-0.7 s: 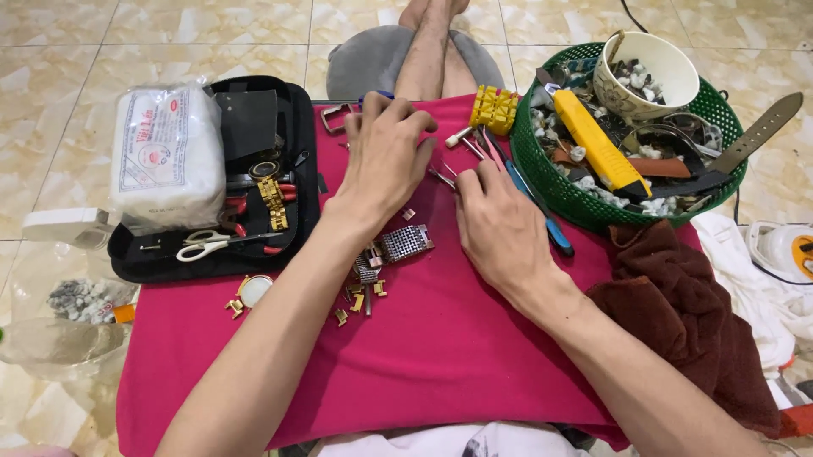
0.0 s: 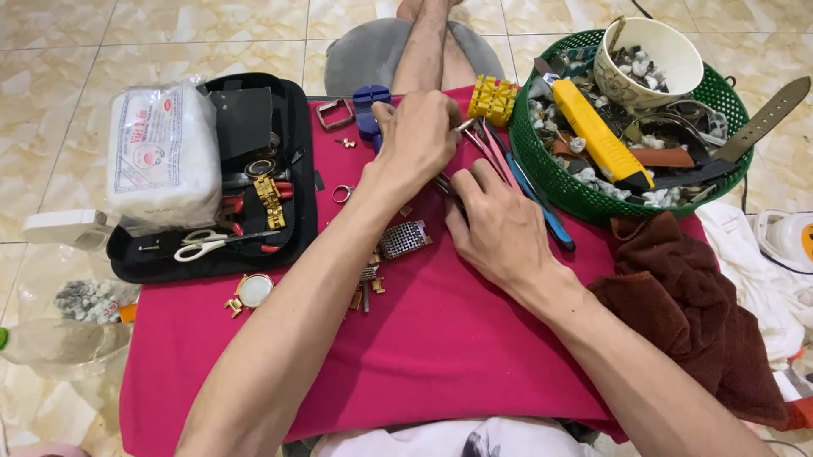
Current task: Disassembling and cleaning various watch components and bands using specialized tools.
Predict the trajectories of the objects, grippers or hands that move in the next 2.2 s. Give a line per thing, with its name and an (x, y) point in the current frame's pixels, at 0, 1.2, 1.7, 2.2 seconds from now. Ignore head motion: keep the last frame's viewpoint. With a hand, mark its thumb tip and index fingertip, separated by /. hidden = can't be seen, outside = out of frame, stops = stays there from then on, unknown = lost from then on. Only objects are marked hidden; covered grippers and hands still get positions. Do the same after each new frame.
metal tweezers: (446, 185) (443, 174) (427, 152) (389, 166)
small white-tipped watch hammer: (478, 141) (487, 155) stops
left hand: (458, 132)/(461, 128) (402, 165)/(410, 146) (383, 154)/(392, 129) (333, 149)/(339, 118)
right hand: (452, 201)/(461, 196) (452, 186)/(454, 177) (428, 176)/(433, 158) (394, 179)/(391, 167)

